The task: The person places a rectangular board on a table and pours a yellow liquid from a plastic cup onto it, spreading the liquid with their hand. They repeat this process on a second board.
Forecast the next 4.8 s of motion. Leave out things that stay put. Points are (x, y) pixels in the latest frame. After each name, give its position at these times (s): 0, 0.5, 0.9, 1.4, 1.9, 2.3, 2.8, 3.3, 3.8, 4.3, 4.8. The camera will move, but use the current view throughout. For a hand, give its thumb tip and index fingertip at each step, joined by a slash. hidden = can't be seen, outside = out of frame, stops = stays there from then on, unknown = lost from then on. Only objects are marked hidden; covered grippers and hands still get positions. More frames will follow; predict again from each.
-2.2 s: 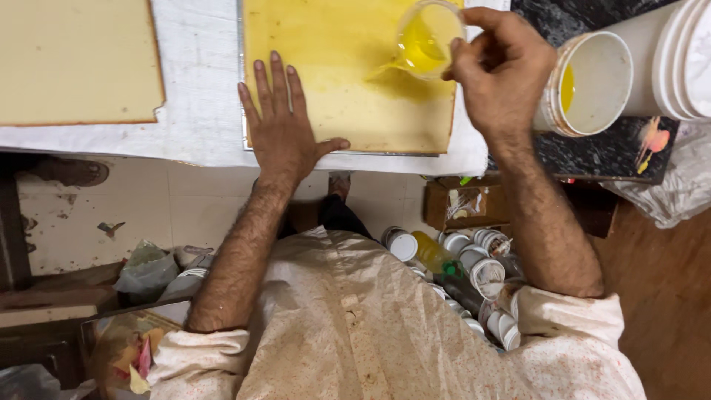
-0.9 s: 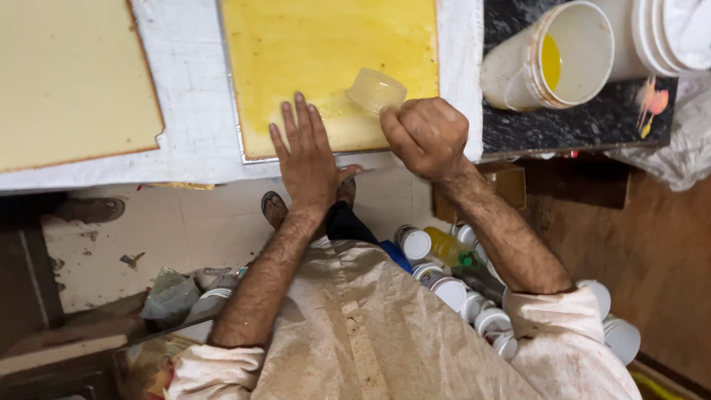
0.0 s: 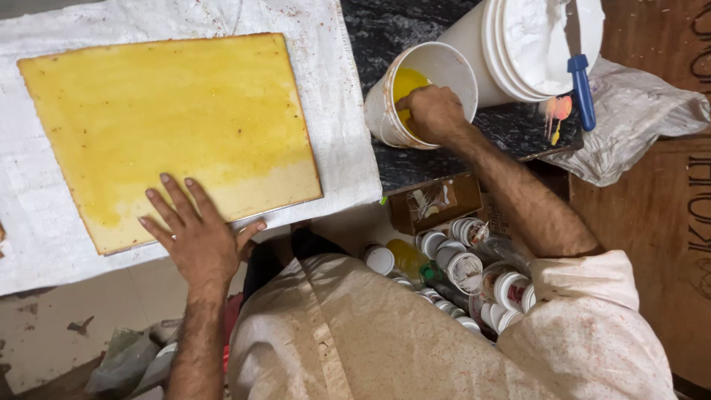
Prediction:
clear plastic cup: (409, 98) (419, 100) (443, 88) (414, 62) (223, 136) (215, 129) (306, 101) (280, 123) (107, 165) (99, 183) (217, 160)
left hand: (265, 222)/(184, 179) (268, 219)/(196, 174) (281, 219)/(223, 170) (262, 215)/(196, 172) (228, 201)/(136, 151) (233, 193)/(126, 152) (306, 189)/(227, 136) (274, 196)/(179, 183) (182, 203)/(77, 187) (196, 186)/(74, 226) (254, 182)/(155, 222)
right hand: (413, 123)/(400, 109) (445, 102)/(440, 83) (465, 99)/(462, 72) (438, 72)/(431, 46) (251, 134)/(237, 108) (240, 122)/(225, 97) (330, 99)/(321, 73) (302, 118)/(290, 93) (131, 153)/(106, 127) (115, 170)/(89, 148) (243, 154)/(227, 136)

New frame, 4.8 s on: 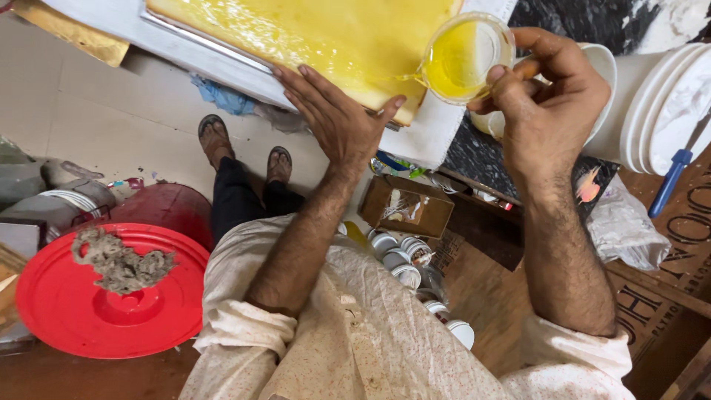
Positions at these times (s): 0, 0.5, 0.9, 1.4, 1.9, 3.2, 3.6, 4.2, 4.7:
clear plastic cup: (468, 58) (501, 106) (461, 91) outside outside (582, 63) (592, 34) (591, 142) (554, 135)
left hand: (404, 99)/(302, 68) (450, 127)/(360, 109) (435, 118)/(331, 107) (310, 46)/(175, 42) (284, 39)/outside (356, 113)/(318, 2) (365, 136)/(353, 32) (365, 127)/(351, 27) (353, 114)/(323, 16)
right hand: (505, 71)/(510, 43) (535, 114)/(541, 91) (500, 96)/(504, 75) outside outside (604, 78)/(614, 79) (599, 53)/(607, 56) (590, 152)/(607, 140) (549, 144)/(553, 121)

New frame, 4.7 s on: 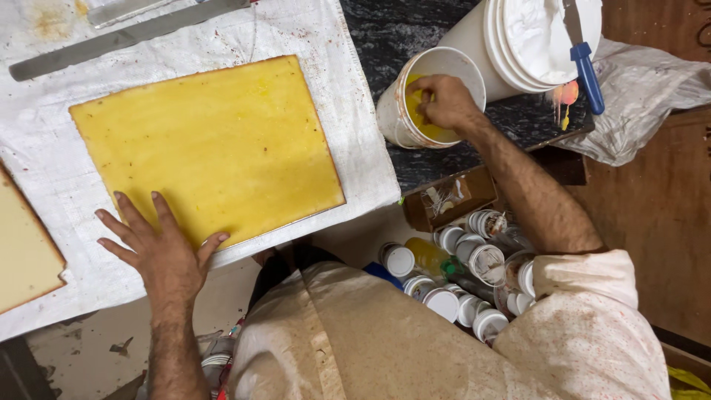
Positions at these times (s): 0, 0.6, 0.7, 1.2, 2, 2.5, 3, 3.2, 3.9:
clear plastic cup: (420, 100) (443, 92) (444, 91) (432, 85) (218, 178) (162, 113) (156, 52) (176, 66) (194, 59)
left hand: (228, 234)/(153, 197) (219, 227)/(145, 191) (218, 229)/(143, 192) (200, 241)/(108, 215) (236, 215)/(153, 169) (217, 181)/(139, 138) (182, 125)/(118, 81) (204, 148)/(133, 91) (237, 174)/(154, 112)
right hand: (421, 110)/(409, 90) (465, 97)/(459, 75) (468, 95)/(462, 72) (456, 81)/(444, 58) (239, 168)/(225, 146) (182, 102)/(166, 79) (168, 14)/(162, 23) (199, 39)/(186, 37) (219, 35)/(217, 36)

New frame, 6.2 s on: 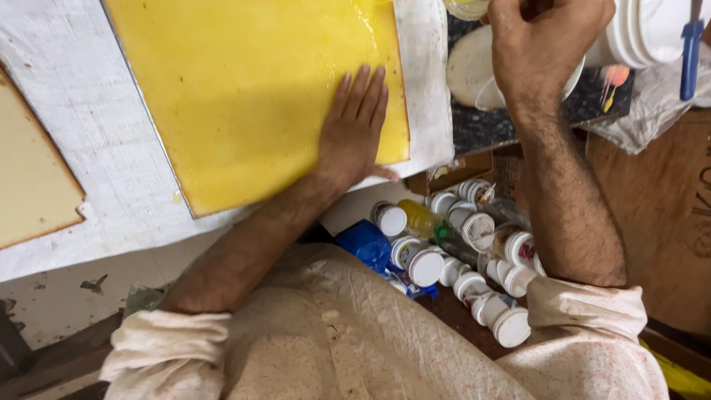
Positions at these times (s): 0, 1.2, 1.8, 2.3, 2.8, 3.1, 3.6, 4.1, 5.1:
clear plastic cup: hidden (422, 135) (550, 63) hidden hidden hidden hidden (535, 33) (426, 82)
left hand: (392, 181)/(380, 82) (189, 137)/(90, 83) (291, 198)/(222, 136) (260, 198)/(170, 156) (262, 199)/(188, 156) (255, 201)/(185, 163) (230, 191)/(159, 162) (222, 180)/(145, 155) (255, 186)/(153, 171)

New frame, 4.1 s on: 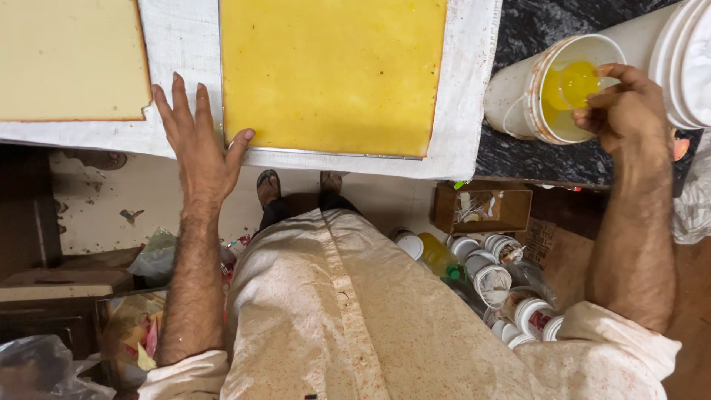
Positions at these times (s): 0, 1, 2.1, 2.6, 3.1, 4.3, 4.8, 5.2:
clear plastic cup: (573, 86) (454, 83) outside hidden hidden (460, 33) (518, 95) (481, 146)
left hand: (255, 132)/(201, 89) (281, 151)/(202, 108) (309, 102)/(250, 24) (314, 36)/outside (400, 167)/(391, 73) (372, 190)/(363, 100) unknown
right hand: (599, 100)/(599, 73) (483, 80)/(481, 59) outside unknown

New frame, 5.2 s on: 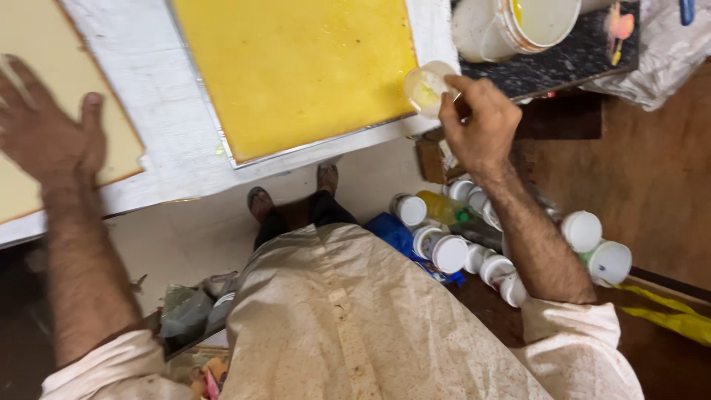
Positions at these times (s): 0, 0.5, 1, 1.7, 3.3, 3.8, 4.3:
clear plastic cup: (431, 89) (309, 19) outside outside hidden hidden hidden
pale cream rectangular cake sheet: (53, 106) (53, 106) (53, 106) (53, 106) outside outside (39, 108)
left hand: (101, 94)/(15, 63) (105, 82)/(18, 47) (111, 86)/(23, 52) (160, 154)/(81, 118) outside outside outside
right hand: (448, 93)/(451, 77) (326, 30)/(327, 5) outside outside unknown

